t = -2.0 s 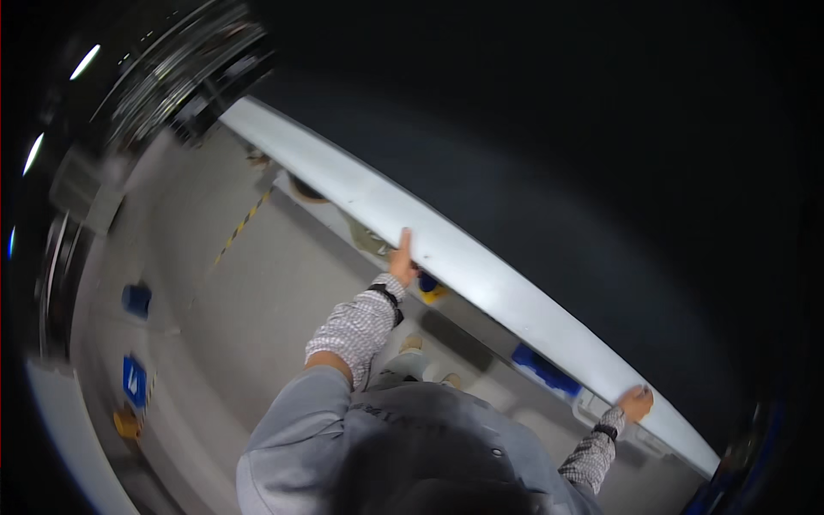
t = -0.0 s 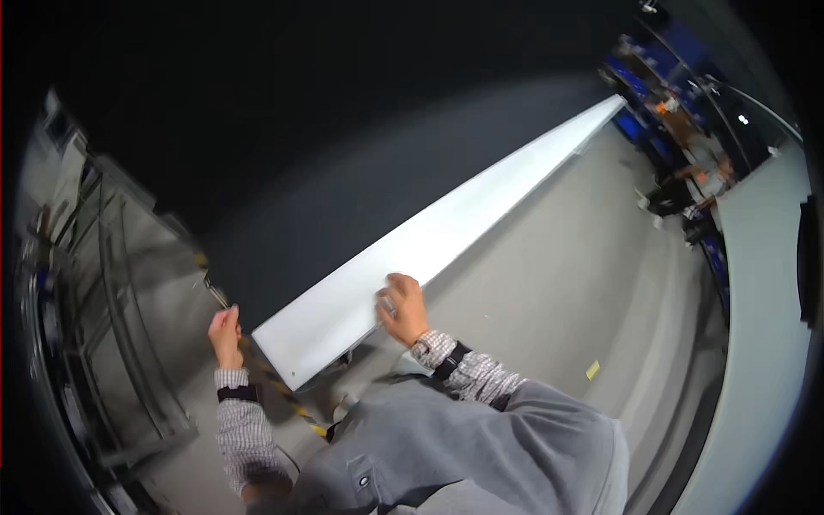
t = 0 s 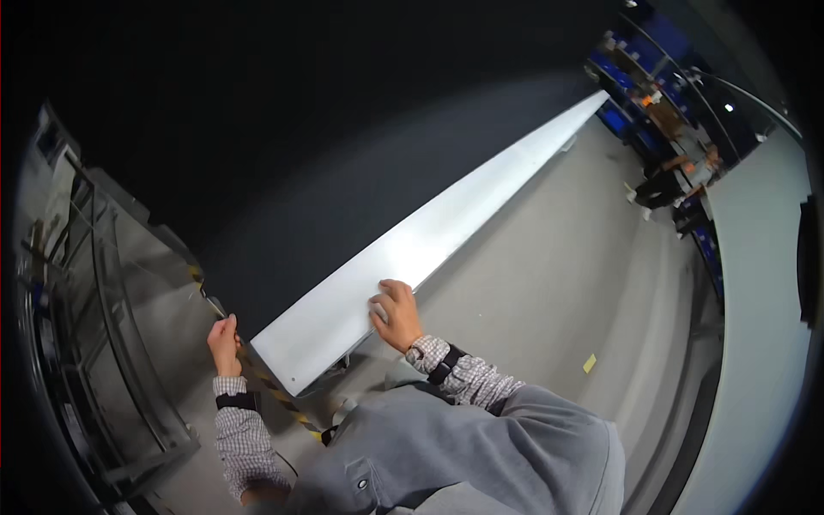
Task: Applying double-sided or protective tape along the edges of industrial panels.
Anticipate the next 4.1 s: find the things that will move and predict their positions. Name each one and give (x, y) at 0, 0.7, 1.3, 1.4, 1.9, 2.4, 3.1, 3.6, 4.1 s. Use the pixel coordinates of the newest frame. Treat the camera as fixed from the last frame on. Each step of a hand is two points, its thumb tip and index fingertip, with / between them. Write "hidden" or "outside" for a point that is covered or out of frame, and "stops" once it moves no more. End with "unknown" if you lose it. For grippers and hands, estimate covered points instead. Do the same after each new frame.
left hand: (232, 315)/(234, 324) (272, 325)/(269, 335) (216, 244)/(217, 250) (217, 218)/(215, 221) (258, 211)/(263, 199) (251, 203)/(258, 186) (233, 426)/(234, 433) (316, 327)/(312, 334) (448, 253)/(443, 256)
right hand: (377, 313)/(377, 302) (362, 320)/(360, 306) (374, 322)/(379, 319) (376, 328)/(382, 323) (371, 342)/(387, 332) (367, 335)/(375, 321) (356, 397)/(359, 397) (435, 361)/(436, 358) (536, 339)/(537, 342)

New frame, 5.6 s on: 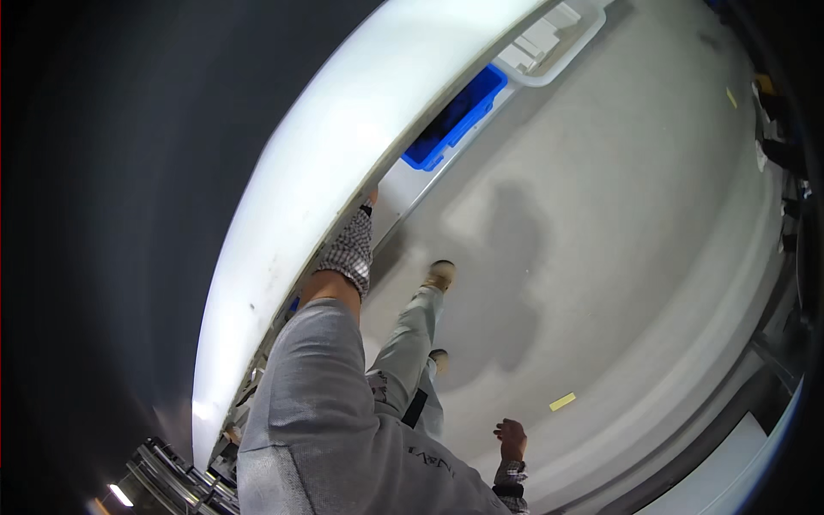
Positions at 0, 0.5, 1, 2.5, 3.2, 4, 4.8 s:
white tape roll: hidden (480, 387) (428, 451) outside outside outside outside
left hand: (378, 170)/(371, 164) (445, 332)/(456, 319) (394, 430)/(405, 414) outside unknown
right hand: (504, 427)/(503, 422) (549, 407)/(546, 389) (451, 494)/(432, 477) outside unknown

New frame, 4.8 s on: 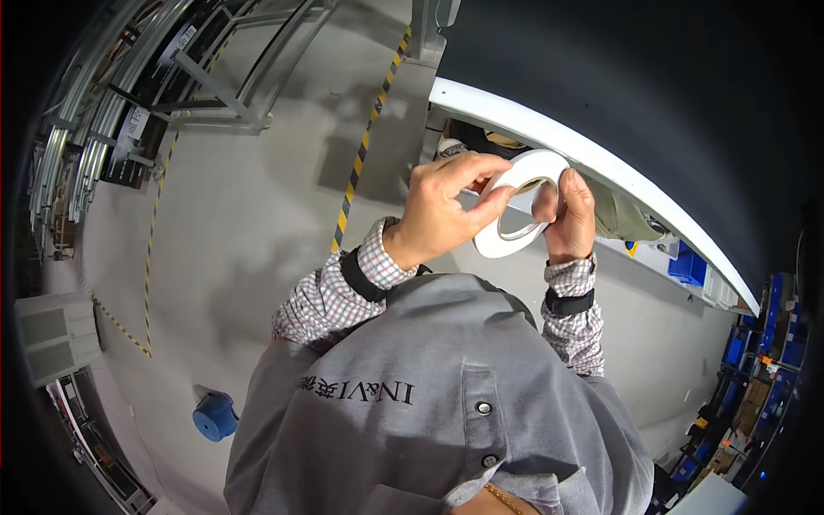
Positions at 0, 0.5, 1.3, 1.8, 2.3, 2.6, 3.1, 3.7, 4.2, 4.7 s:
white tape roll: (523, 203) (511, 175) (545, 107) (538, 113) (586, 120) (594, 136) (589, 137) (582, 137) (576, 134) (545, 126)
left hand: (508, 190)/(508, 165) (477, 161)/(469, 149) (512, 101)/(510, 84) (486, 100)/(482, 95) (442, 90)/(438, 92) (443, 94)/(438, 96) (438, 97)/(433, 98) (431, 97)/(425, 97) (426, 101)/(418, 98) (504, 155)/(503, 116)
right hand: (572, 173)/(551, 180) (572, 183)/(526, 171) (570, 130)/(556, 131) (566, 123)/(551, 128) (558, 121)/(565, 123) (551, 133)/(561, 132) (545, 133)/(558, 129) (537, 130)/(553, 126) (533, 130)/(548, 126) (506, 131)/(520, 120)

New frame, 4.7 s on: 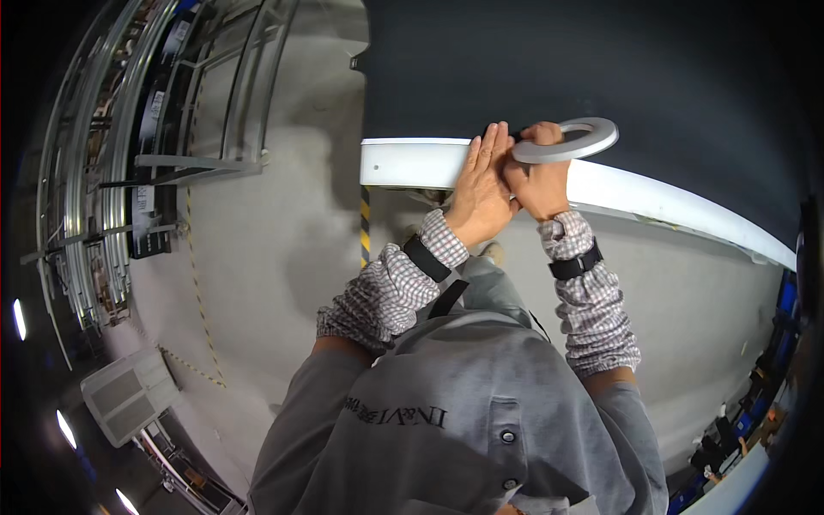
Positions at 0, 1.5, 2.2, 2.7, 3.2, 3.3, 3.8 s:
white tape roll: (565, 140) (750, 216) (748, 216) (792, 244) (800, 249) stops
left hand: (514, 189)/(503, 136) (358, 207)/(337, 150) (642, 255)/(665, 190) (710, 244)/(730, 206) (716, 243)/(741, 204) (718, 241)/(742, 203) (739, 256)/(755, 217)
right hand: (511, 158)/(528, 138) (724, 209)/(734, 210) (730, 214)/(738, 212) (792, 250)/(791, 248) (789, 241)/(794, 242) stops

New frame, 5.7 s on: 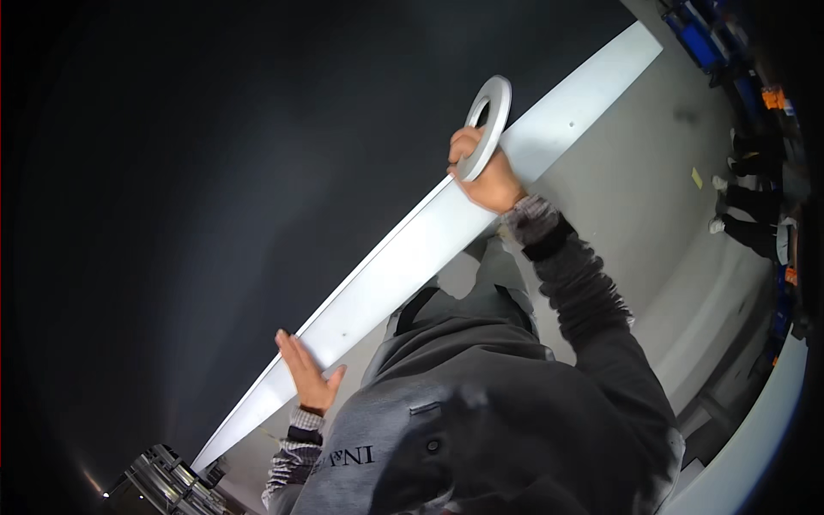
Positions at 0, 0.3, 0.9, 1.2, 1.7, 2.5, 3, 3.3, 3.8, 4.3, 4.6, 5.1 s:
white tape roll: (485, 127) (464, 156) (610, 24) (607, 29) (600, 34) (631, 12) (623, 14) (622, 16) (621, 13) (592, 4) (595, 11) (621, 24)
left hand: (340, 367)/(289, 338) (445, 247)/(401, 205) (454, 237)/(414, 196) unknown
right hand: (454, 170)/(459, 158) (438, 208)/(436, 188) (582, 47)/(592, 38) (579, 53)/(590, 39) (580, 56)/(588, 42) (614, 21)/(617, 19) (607, 24)/(611, 22) (606, 26)/(610, 24) (608, 26)/(611, 23) (613, 29)/(611, 22) (609, 34)/(611, 32) (617, 35)/(608, 32)

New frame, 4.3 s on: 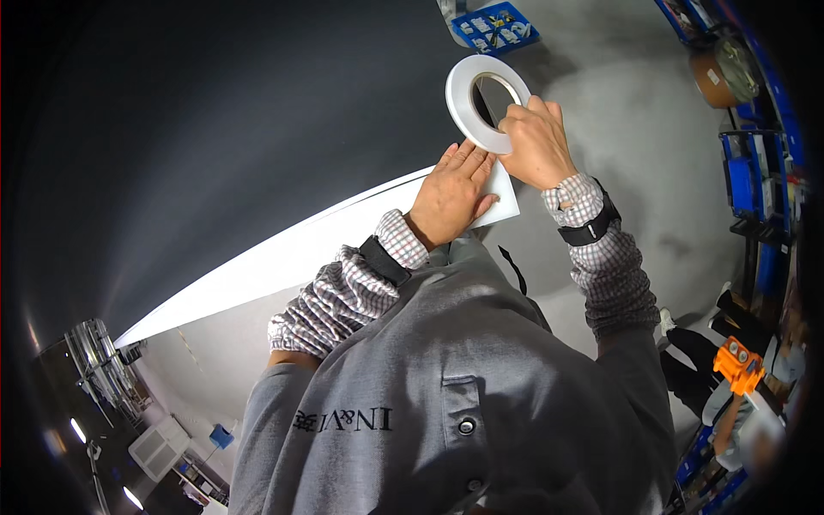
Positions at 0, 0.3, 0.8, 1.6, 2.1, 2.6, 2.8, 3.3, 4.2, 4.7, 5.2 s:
white tape roll: (488, 103) (513, 108) (554, 136) (518, 130) stops
left hand: (493, 198)/(492, 153) (504, 194)/(505, 150) (489, 164)/(493, 148) (485, 156)/(475, 156) stops
right hand: (503, 147)/(508, 136) (515, 147)/(523, 144) (528, 151)/(525, 142) (508, 170)/(495, 156) stops

